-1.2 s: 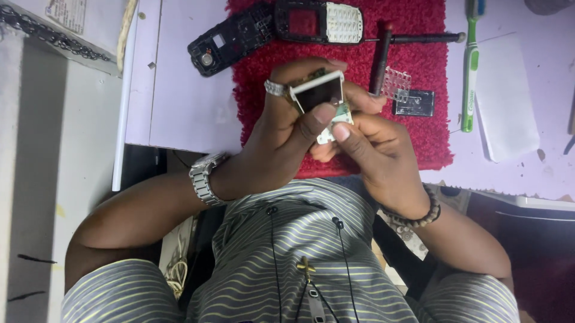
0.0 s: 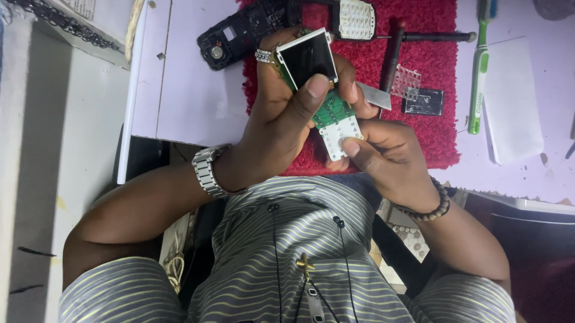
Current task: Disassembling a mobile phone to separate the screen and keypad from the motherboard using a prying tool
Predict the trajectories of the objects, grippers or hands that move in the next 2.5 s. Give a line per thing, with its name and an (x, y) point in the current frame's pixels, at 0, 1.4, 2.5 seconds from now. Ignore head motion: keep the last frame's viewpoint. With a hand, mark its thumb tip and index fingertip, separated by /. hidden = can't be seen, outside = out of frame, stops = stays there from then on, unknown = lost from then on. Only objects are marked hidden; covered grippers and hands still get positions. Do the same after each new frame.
green phone circuit board with screen: (316, 79) (323, 80) (273, 40)
white keypad membrane sheet: (341, 138) (343, 144) (349, 156)
left hand: (320, 85)/(318, 46) (323, 79)/(324, 55) (289, 26)/(277, 11)
right hand: (345, 142)/(336, 160) (355, 144)/(345, 173) (357, 157)/(370, 179)

